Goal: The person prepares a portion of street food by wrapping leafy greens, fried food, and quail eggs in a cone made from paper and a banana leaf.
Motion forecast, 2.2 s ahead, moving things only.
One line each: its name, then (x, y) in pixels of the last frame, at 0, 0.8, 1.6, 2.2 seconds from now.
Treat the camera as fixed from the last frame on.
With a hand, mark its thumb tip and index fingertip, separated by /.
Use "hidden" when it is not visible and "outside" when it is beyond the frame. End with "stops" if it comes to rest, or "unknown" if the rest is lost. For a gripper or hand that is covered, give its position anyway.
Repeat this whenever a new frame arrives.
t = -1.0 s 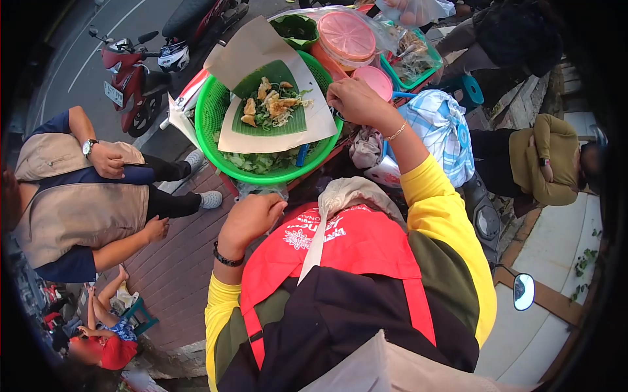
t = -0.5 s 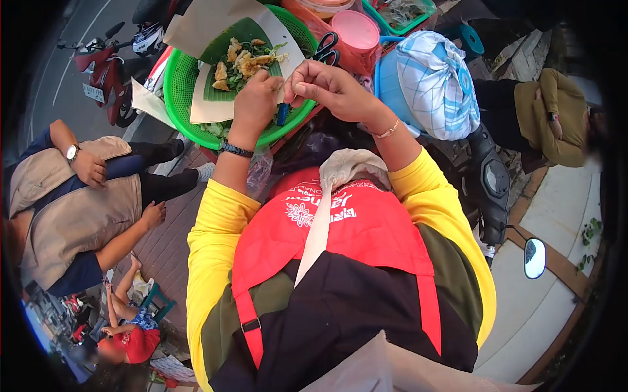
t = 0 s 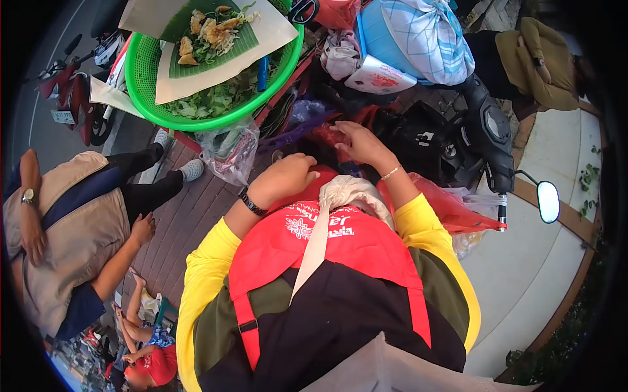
purple plastic bag: (299, 127) (293, 144) (301, 123) (297, 145)
small clear plastic bag of quail eggs: (305, 111) (299, 119) (307, 139) (293, 124)
left hand: (317, 167)/(314, 161) (306, 155)/(300, 153) (296, 149)/(296, 137) (292, 152)/(292, 135)
right hand: (340, 148)/(335, 128) (301, 119)/(306, 116) (318, 156)/(314, 154) (295, 123)/(297, 128)

